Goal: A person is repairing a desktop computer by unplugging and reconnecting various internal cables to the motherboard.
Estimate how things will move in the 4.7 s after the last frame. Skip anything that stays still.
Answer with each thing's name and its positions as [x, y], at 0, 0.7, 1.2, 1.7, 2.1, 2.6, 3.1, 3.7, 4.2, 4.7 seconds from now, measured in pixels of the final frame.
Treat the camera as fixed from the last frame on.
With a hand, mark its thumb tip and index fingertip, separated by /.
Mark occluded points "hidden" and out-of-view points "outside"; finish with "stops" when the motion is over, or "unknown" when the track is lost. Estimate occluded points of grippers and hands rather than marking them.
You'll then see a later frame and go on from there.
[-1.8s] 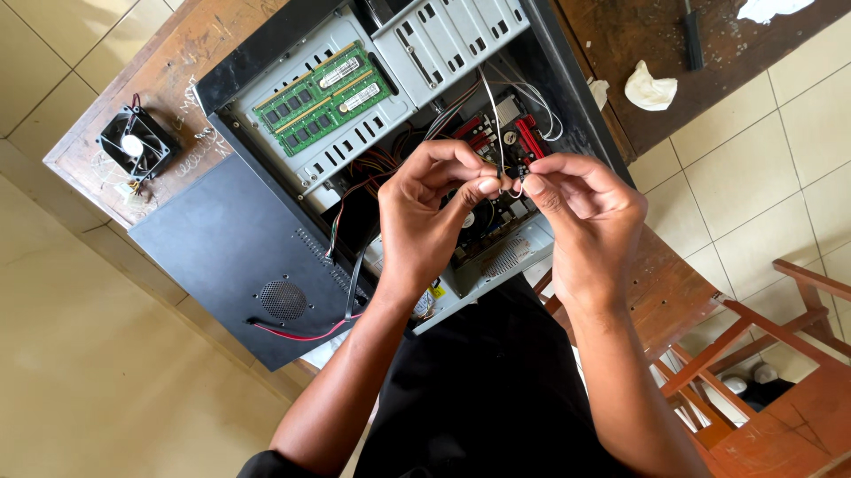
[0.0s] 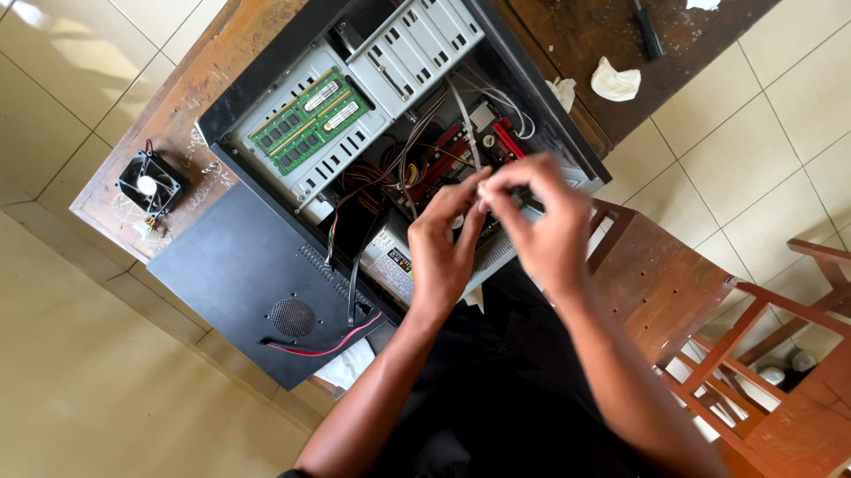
white cable with black connector: [469, 133] [453, 140] [467, 144] [468, 146] [474, 145] [467, 139] [470, 106] hidden hidden hidden
left hand: [486, 202]/[486, 171] [438, 191]/[452, 189] [442, 191]/[459, 191] [456, 213]/[468, 214] [486, 216]/[500, 207] [509, 214]/[509, 212] [526, 149]/[531, 156] [530, 135]/[523, 143] [511, 155]/[516, 137] [493, 129]/[501, 128]

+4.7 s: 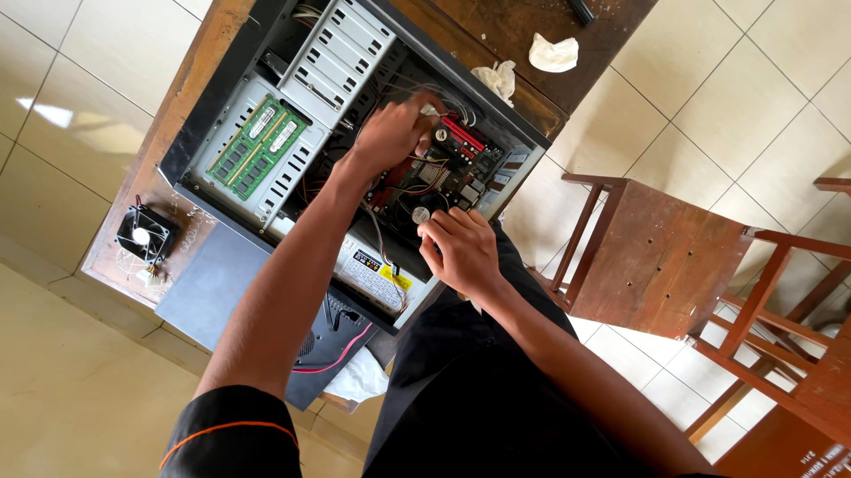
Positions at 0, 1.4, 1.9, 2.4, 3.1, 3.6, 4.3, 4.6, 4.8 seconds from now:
bundle of thin white and black wires: [441, 93] [434, 95] [431, 89] [437, 86] [438, 78] [441, 78] stops
left hand: [435, 118]/[444, 116] [408, 126]/[410, 120] [480, 143]/[480, 138] [470, 121]/[476, 127] [470, 122]/[473, 124] [471, 122]/[476, 123] [475, 111]/[476, 118] stops

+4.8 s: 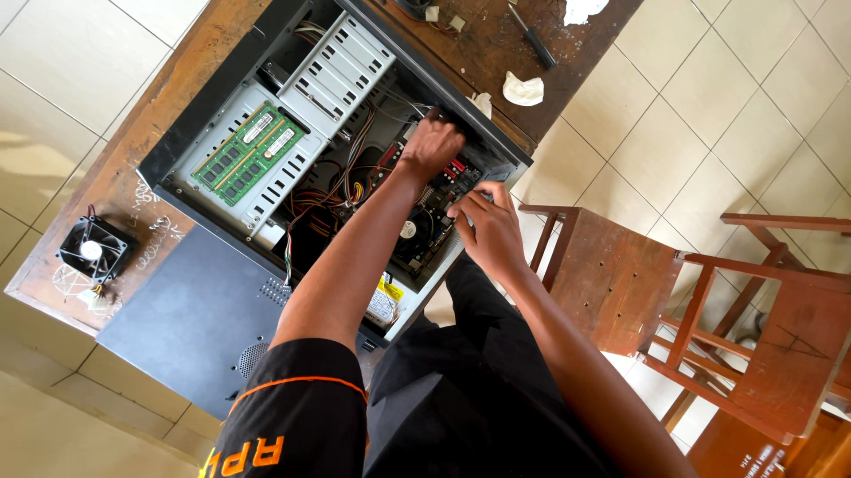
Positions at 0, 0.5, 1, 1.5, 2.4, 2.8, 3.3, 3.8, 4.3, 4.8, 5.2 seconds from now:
left hand: [451, 146]/[450, 155] [445, 147]/[447, 160] [446, 145]/[443, 134] [464, 140]/[453, 135] [460, 150]/[462, 153] [474, 149]/[475, 147] [449, 155]/[452, 159] [460, 157]/[459, 156] [450, 158]/[457, 159] [440, 160]/[439, 145] [425, 152]/[422, 141]
right hand: [462, 208]/[452, 218] [461, 210]/[451, 220] [457, 210]/[449, 222] [459, 209]/[450, 222] [461, 209]/[451, 221] [459, 209]/[450, 221] [456, 212]/[450, 220] [456, 213]/[450, 225] [496, 197]/[487, 187] [450, 169]/[449, 161] [460, 169]/[455, 175]

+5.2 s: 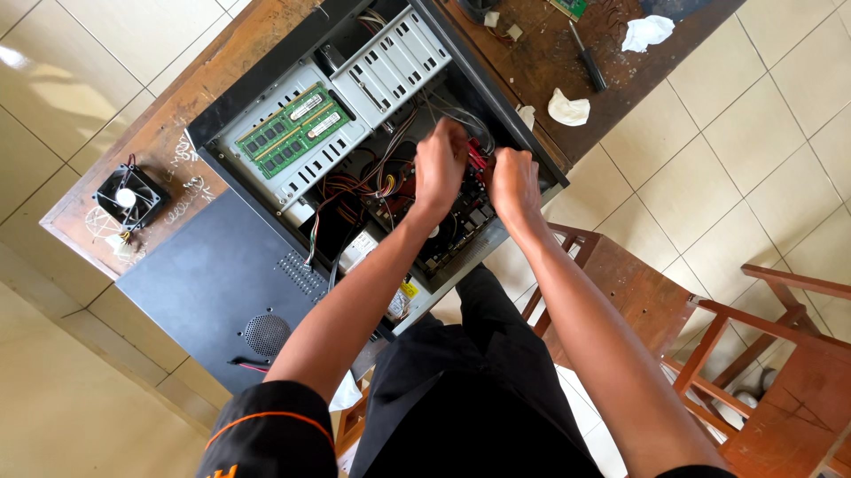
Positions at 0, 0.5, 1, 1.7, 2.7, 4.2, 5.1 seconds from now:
left hand: [466, 152]/[464, 140] [487, 165]/[485, 161] [506, 154]/[509, 151] [501, 152]/[502, 158] [492, 150]/[484, 159] [496, 150]/[500, 153] [488, 156]/[480, 164]
right hand: [497, 174]/[491, 179] [492, 173]/[488, 170] [513, 254]/[505, 249] [525, 300]/[517, 299] [517, 303]/[510, 300] [518, 303]/[511, 301] [506, 307]/[500, 306]

